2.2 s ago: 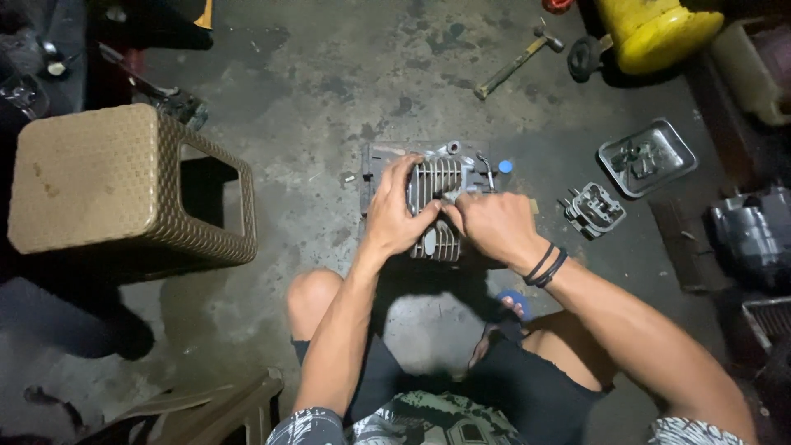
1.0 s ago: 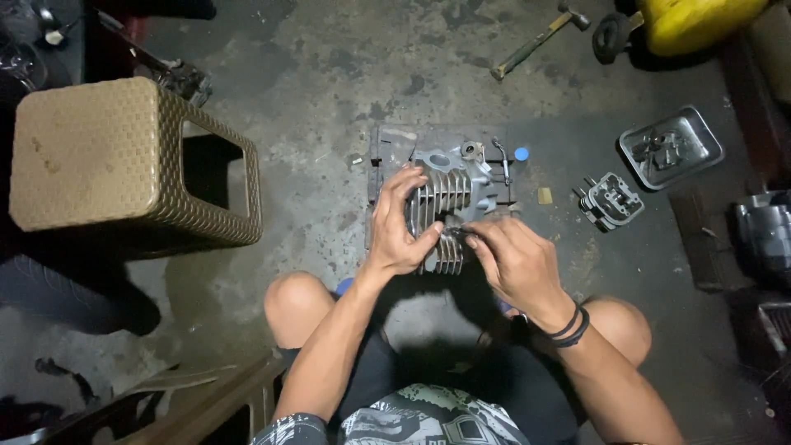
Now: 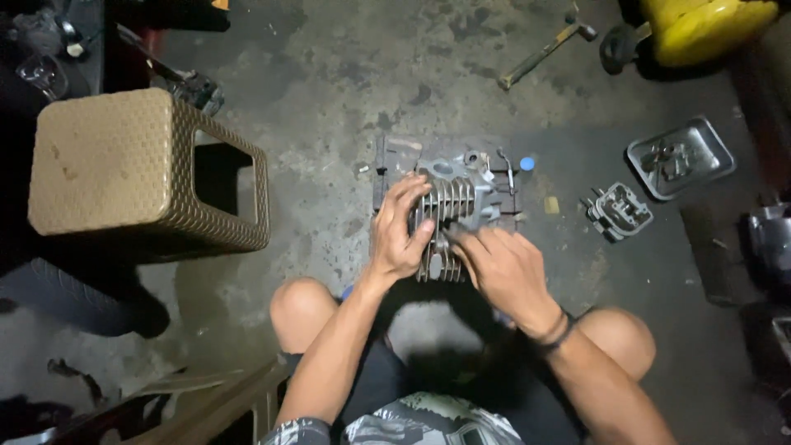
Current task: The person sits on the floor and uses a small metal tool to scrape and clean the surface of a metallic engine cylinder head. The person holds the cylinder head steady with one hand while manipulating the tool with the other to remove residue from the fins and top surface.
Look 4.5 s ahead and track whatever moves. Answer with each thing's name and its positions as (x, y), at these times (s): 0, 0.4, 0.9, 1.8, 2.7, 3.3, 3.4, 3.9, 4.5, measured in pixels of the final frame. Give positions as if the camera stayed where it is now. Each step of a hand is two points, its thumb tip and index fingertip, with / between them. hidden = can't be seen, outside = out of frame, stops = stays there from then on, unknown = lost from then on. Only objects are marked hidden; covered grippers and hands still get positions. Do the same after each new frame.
small metal scraping tool: (450, 240) (443, 240) (446, 241) (445, 239) (441, 241) (445, 233) (442, 233) (473, 224) (467, 231)
left hand: (432, 224)/(430, 185) (428, 222)/(426, 185) (429, 220)/(426, 183) (430, 220)/(427, 184) (430, 218)/(427, 182) (431, 212)/(429, 173) (431, 208)/(430, 171) (427, 206)/(423, 170) (429, 218)/(423, 180)
right hand: (452, 247)/(461, 241) (451, 248)/(455, 241) (455, 251)/(453, 243) (449, 247)/(452, 242) (450, 252)/(452, 244) (455, 246)/(449, 234) (455, 247)/(448, 237) (480, 229)/(482, 219) (475, 234)/(476, 221)

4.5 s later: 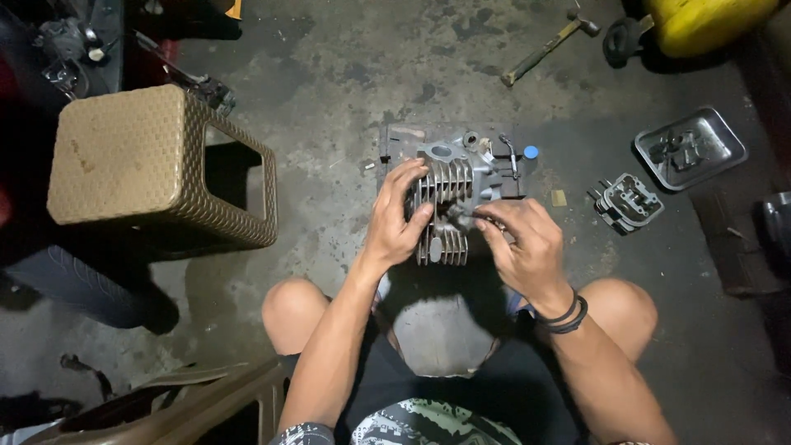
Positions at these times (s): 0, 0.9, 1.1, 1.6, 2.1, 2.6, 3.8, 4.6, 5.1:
small metal scraping tool: (470, 216) (447, 224) (453, 223) (448, 217) (448, 216) stops
right hand: (478, 219)/(478, 206) (453, 233)/(452, 220) (457, 226)/(455, 215) (451, 226)/(451, 214) (453, 222)/(455, 213) (455, 222)/(454, 210) (455, 219)/(457, 208) stops

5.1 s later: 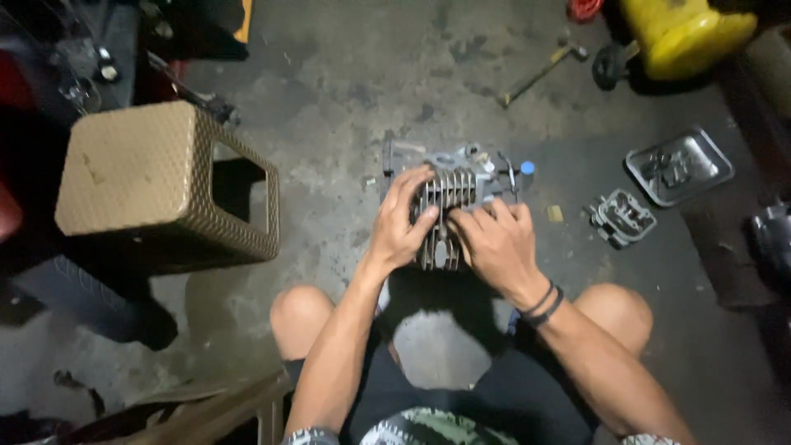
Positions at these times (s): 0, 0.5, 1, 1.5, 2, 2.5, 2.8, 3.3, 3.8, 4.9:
small metal scraping tool: (449, 219) (452, 221) (449, 220) (449, 218) (451, 216) (449, 216) (449, 218) (454, 218) (452, 216) (496, 235)
right hand: (453, 222)/(453, 215) (457, 225)/(457, 218) (461, 227)/(455, 220) (465, 224)/(456, 218) (466, 218)/(458, 210) (465, 225)/(454, 215) (464, 224)/(454, 216) (473, 228)/(464, 222) (475, 230)/(461, 220) (507, 240)/(510, 234)

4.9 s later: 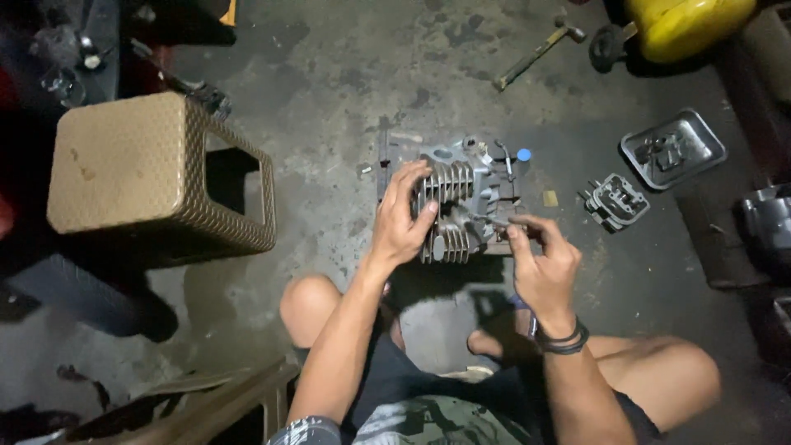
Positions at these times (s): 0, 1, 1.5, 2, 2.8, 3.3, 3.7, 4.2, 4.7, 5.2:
small metal scraping tool: (499, 222) (476, 231) (451, 223) (452, 218) (451, 219) (448, 217) (448, 199) stops
left hand: (436, 203)/(430, 171) (430, 193)/(425, 165) (433, 198)/(429, 173) (432, 195)/(429, 168) (430, 197)/(426, 170) (429, 197)/(427, 170) (432, 176)/(429, 151) (433, 170)/(427, 146) (432, 171)/(429, 148) (428, 165)/(425, 144)
right hand: (510, 227)/(514, 221) (485, 239)/(485, 227) (456, 232)/(462, 234) (460, 225)/(467, 229) (459, 224)/(459, 222) (454, 222)/(456, 220) (453, 204)/(456, 205) (454, 203)/(460, 201) (465, 206)/(458, 199) (460, 211)/(464, 206)

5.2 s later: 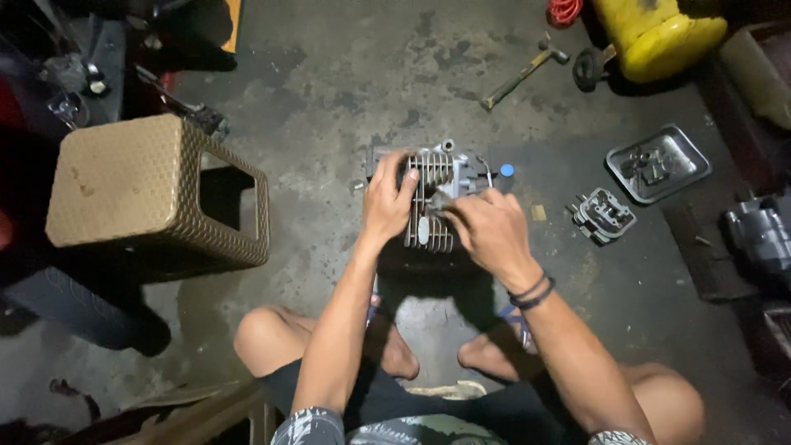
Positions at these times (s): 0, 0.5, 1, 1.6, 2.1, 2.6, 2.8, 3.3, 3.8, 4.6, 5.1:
finned metal engine cylinder head: (435, 199) (434, 198) (425, 187) (425, 180) (432, 182) stops
small metal scraping tool: (439, 208) (495, 202) (490, 195) (479, 183) (467, 193) (464, 199) (473, 195) (431, 171) (431, 169) stops
left hand: (416, 171)/(413, 152) (410, 170)/(404, 150) (380, 166)/(383, 149) (382, 171)/(381, 150) (399, 158)/(396, 141) (400, 150)/(397, 137) stops
right hand: (448, 214)/(452, 210) (513, 216)/(517, 211) (505, 209)/(509, 207) (493, 193)/(496, 189) (483, 203)/(485, 198) (482, 210)/(484, 207) (487, 207)/(493, 202) (449, 173)/(451, 170) (451, 172)/(446, 166) (443, 180)/(437, 172) (438, 169)/(440, 165)

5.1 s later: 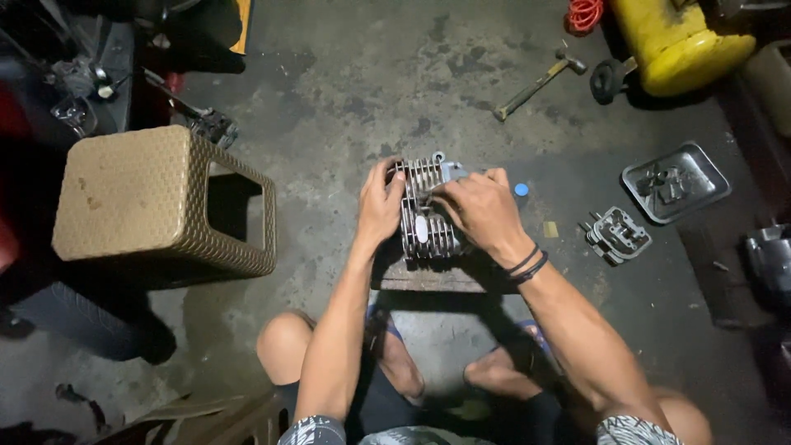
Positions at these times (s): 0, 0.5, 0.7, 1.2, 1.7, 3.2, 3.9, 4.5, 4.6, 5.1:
finned metal engine cylinder head: (435, 209) (435, 209) (434, 209) (436, 211) (436, 212) (437, 212) (437, 212) (437, 212) (440, 219) (444, 223)
small metal scraping tool: (431, 193) (430, 195) (431, 194) (431, 197) (427, 199) (426, 200) (426, 202) (435, 207) (455, 214) (456, 233)
left hand: (402, 175)/(399, 160) (403, 176)/(398, 161) (402, 176)/(400, 160) (403, 178)/(401, 163) (403, 178)/(400, 161) (405, 178)/(401, 163) (404, 180)/(402, 163) (405, 189)/(400, 170) (408, 195)/(406, 175) (417, 197)/(421, 176)
right hand: (438, 198)/(441, 194) (438, 199)/(443, 196) (439, 198)/(445, 193) (443, 204)/(442, 198) (446, 199)/(439, 195) (443, 208)/(437, 201) (448, 211)/(434, 198) (453, 216)/(441, 201) (463, 221)/(458, 205) (467, 240)/(466, 230)

